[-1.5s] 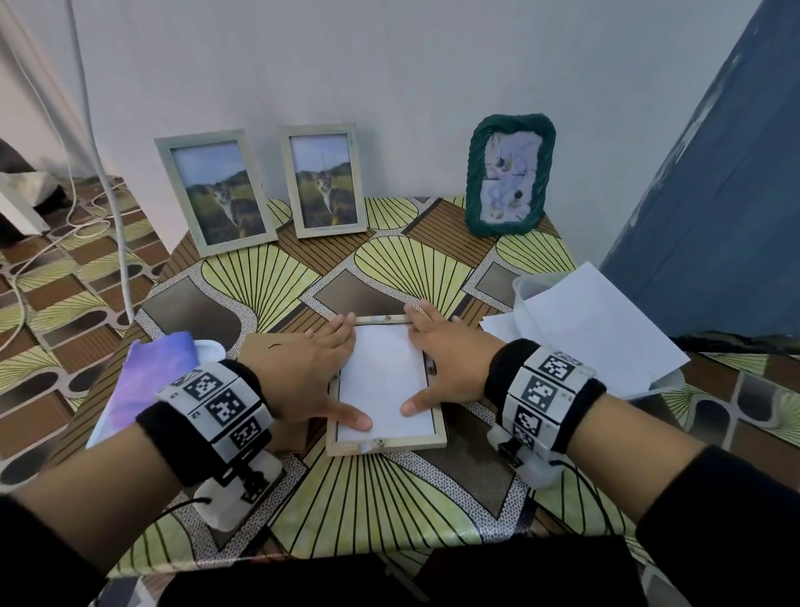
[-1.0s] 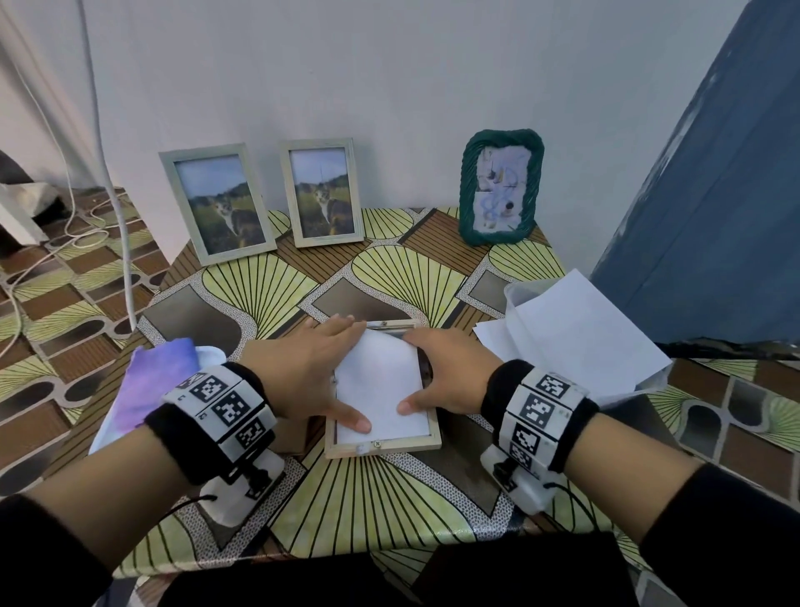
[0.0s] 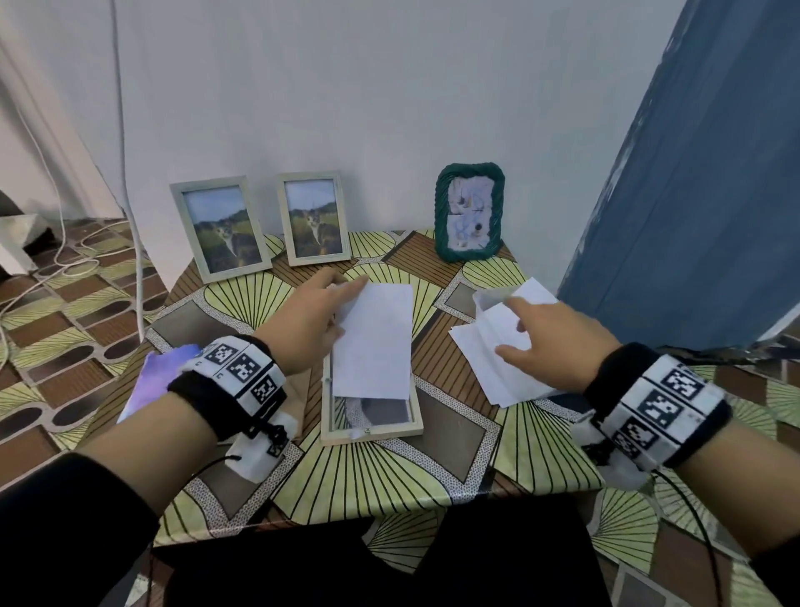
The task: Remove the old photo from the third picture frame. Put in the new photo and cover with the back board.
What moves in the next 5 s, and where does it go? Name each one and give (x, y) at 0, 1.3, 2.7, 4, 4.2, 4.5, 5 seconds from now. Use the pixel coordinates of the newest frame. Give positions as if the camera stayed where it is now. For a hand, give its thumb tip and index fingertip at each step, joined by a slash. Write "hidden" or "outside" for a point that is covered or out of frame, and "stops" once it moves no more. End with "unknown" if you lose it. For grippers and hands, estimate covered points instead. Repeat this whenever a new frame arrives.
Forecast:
white-backed photo sheet: (374, 340) (486, 354) hidden hidden hidden hidden hidden
white-backed photo with pale furniture print: hidden hidden (551, 326) (566, 299) (576, 281) (565, 250) (443, 324)
clear plastic container with white sheets: (525, 332) (554, 328) (537, 342) (539, 339) (540, 338) stops
left hand: (341, 328)/(364, 272) (476, 341)/(470, 308) (518, 334)/(510, 288) (520, 331)/(504, 290) (521, 331)/(506, 290) (490, 280)/(459, 244) (364, 339)/(366, 309)
right hand: (494, 343)/(497, 302) (546, 334)/(532, 314) (581, 323)/(589, 323) (605, 300)/(601, 296) (624, 270)/(619, 263) (618, 251)/(623, 245) (475, 342)/(477, 311)

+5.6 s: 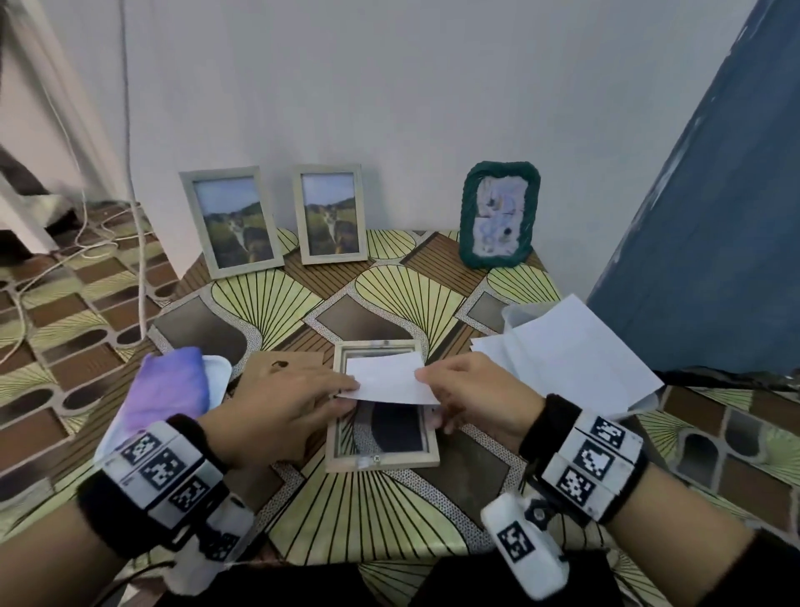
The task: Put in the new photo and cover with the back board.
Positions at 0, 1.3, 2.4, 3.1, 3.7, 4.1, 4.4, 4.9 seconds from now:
white-backed photo with pale furniture print: (386, 379) (380, 398) (379, 402) (382, 403) (382, 403) (382, 403) (382, 403) hidden
brown back board: (278, 398) (278, 398) (278, 398) (278, 398) (278, 398) (276, 403) (280, 350) (389, 404)
left hand: (352, 404)/(359, 384) (358, 430)/(360, 387) (318, 395)/(324, 359) (300, 448)/(301, 385) (296, 405)/(304, 376) (278, 383)/(289, 368) (269, 323)/(274, 343) (394, 379)/(401, 374)
right hand: (416, 370)/(413, 395) (396, 459)/(401, 387) (382, 437)/(390, 382) (405, 421)/(405, 371) (413, 422)/(409, 363) (423, 417)/(411, 361) (419, 419)/(411, 359) (441, 413)/(422, 358)

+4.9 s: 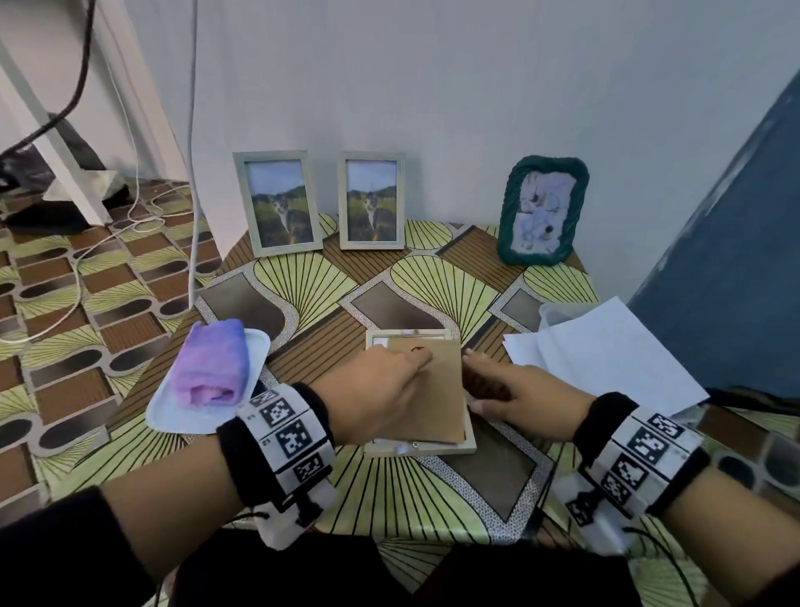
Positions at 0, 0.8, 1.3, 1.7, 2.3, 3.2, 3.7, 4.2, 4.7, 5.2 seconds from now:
light wooden picture frame: (418, 392) (418, 392) (418, 392) (418, 392) (418, 392) (418, 392) (418, 392) (401, 386) (407, 383) (410, 379)
brown back board: (421, 389) (408, 389) (407, 392) (404, 389) (405, 388) (405, 388) (405, 388) (401, 385) (407, 381) (410, 376)
left hand: (428, 366)/(434, 362) (414, 375)/(415, 360) (403, 385)/(408, 362) (399, 383)/(415, 355) (390, 405)/(407, 357) (359, 405)/(374, 358) (358, 393)/(385, 357) (356, 475)/(371, 423) (363, 388)/(348, 346) (358, 406)/(352, 349)
right hand: (471, 404)/(455, 348) (452, 423)/(441, 356) (452, 424)/(443, 359) (451, 426)/(440, 359) (450, 428)/(441, 365) (436, 404)/(432, 365) (432, 381)/(431, 363) (430, 368)/(433, 341) (461, 403)/(480, 415) (458, 390)/(468, 382)

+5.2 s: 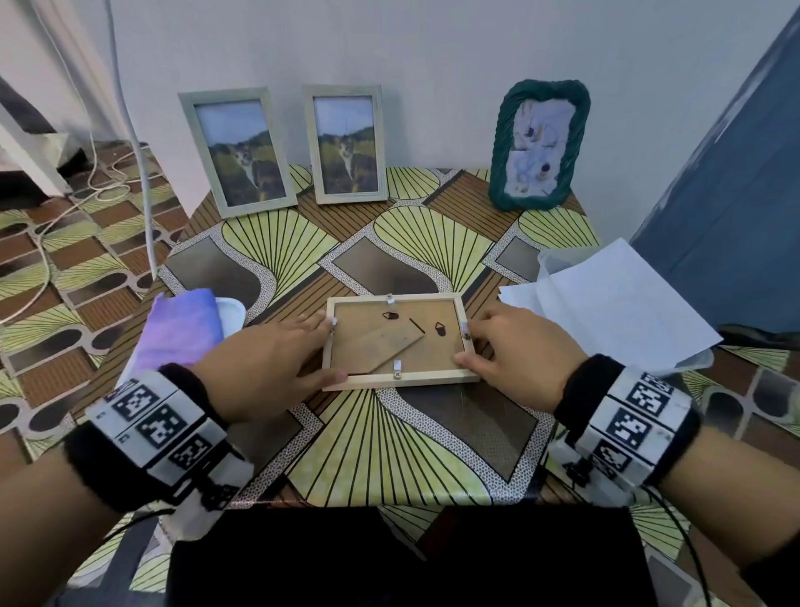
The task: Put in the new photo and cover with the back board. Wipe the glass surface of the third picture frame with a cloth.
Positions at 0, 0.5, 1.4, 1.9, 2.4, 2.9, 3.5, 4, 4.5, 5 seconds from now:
light wooden picture frame: (399, 340) (398, 339) (398, 339) (398, 339) (398, 339) (400, 335) (421, 276) (382, 312) (367, 364) (374, 364)
white-backed photo with pale furniture print: hidden hidden hidden hidden hidden hidden hidden (383, 312) (368, 362) (365, 363)
left hand: (344, 373)/(335, 312) (348, 369)/(346, 315) (345, 373)/(348, 321) (384, 388)/(386, 316) (407, 393)/(421, 331) (398, 366)/(425, 325) (398, 282)/(422, 264) (335, 285)/(357, 289) (309, 354)/(326, 339) (235, 372)/(208, 330)
right hand: (451, 349)/(462, 339) (456, 350)/(472, 351) (461, 353)/(449, 326) (459, 352)/(453, 319) (458, 353)/(454, 325) (470, 354)/(461, 356) (497, 275)/(485, 250) (416, 395)/(413, 310) (404, 424)/(410, 333) (401, 424)/(408, 328)

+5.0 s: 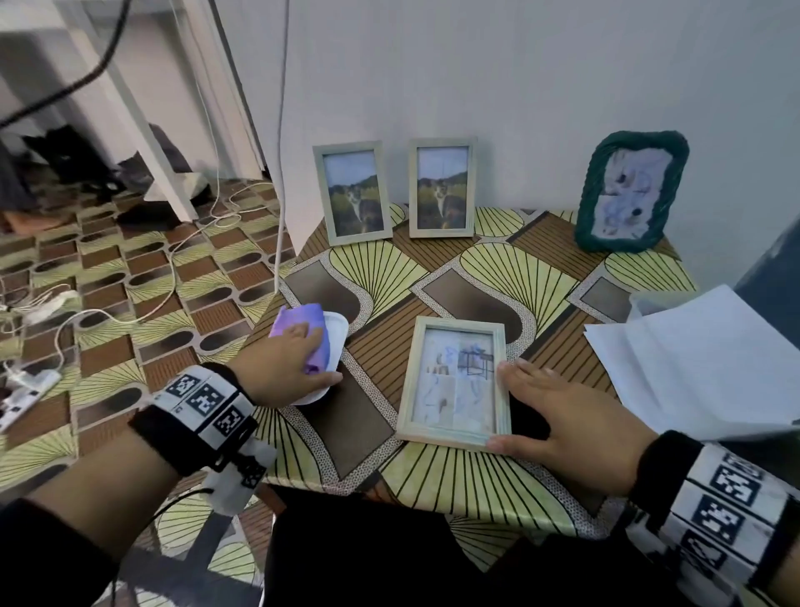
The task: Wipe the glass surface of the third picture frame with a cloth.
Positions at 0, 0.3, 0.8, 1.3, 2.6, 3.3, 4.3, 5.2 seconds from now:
purple-pink cloth: (300, 334) (304, 332) (440, 313) (491, 358) (481, 359) (483, 396) (493, 353) (511, 415)
left hand: (340, 376)/(319, 338) (314, 355)/(313, 344) (444, 329)/(448, 314) (545, 405)/(507, 366) (463, 438)/(459, 329) stops
right hand: (491, 440)/(497, 353) (492, 442)/(493, 356) (495, 441)/(498, 355) (521, 446)/(527, 359) (477, 392)/(465, 343) (506, 432)/(460, 405) (501, 373)/(474, 339) (555, 446)/(522, 443)

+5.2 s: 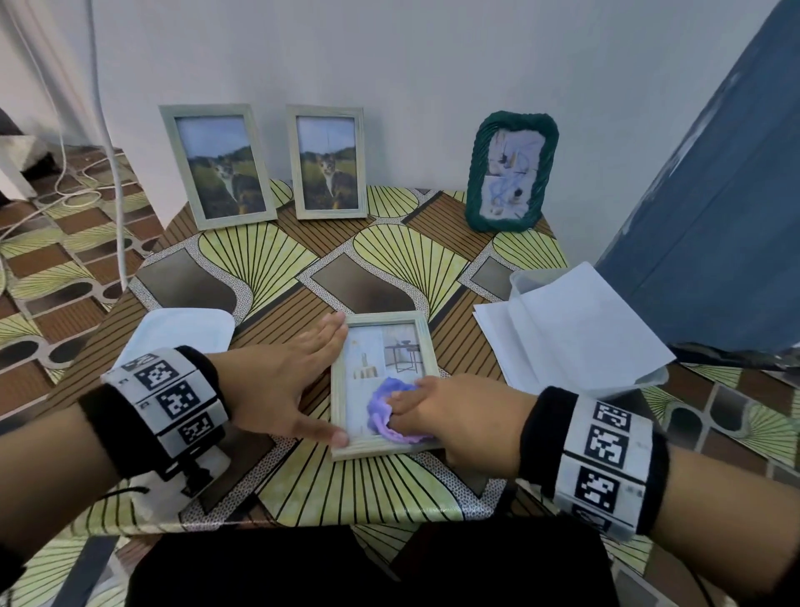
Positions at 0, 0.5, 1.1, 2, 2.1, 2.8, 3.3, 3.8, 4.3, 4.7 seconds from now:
purple-pink cloth: (396, 409) (401, 373) (365, 371) (401, 356) (393, 348) (366, 395) (400, 403) (430, 412) (342, 386) (351, 384)
left hand: (351, 443)/(346, 322) (349, 443)/(348, 319) (351, 441)/(350, 318) (345, 443)/(349, 318) (347, 443)/(350, 318) (347, 442)/(349, 320) (372, 390)/(385, 339) (450, 429)/(406, 427) (306, 387)/(363, 382) (332, 413)/(375, 379)
right hand: (443, 434)/(412, 434) (428, 396)/(380, 373) (393, 390)/(341, 372) (431, 374)/(379, 347) (416, 361)/(373, 338) (377, 429)/(353, 406) (461, 385)/(430, 355) (462, 433)/(430, 364) (427, 426)/(426, 339) (424, 444)/(425, 346)

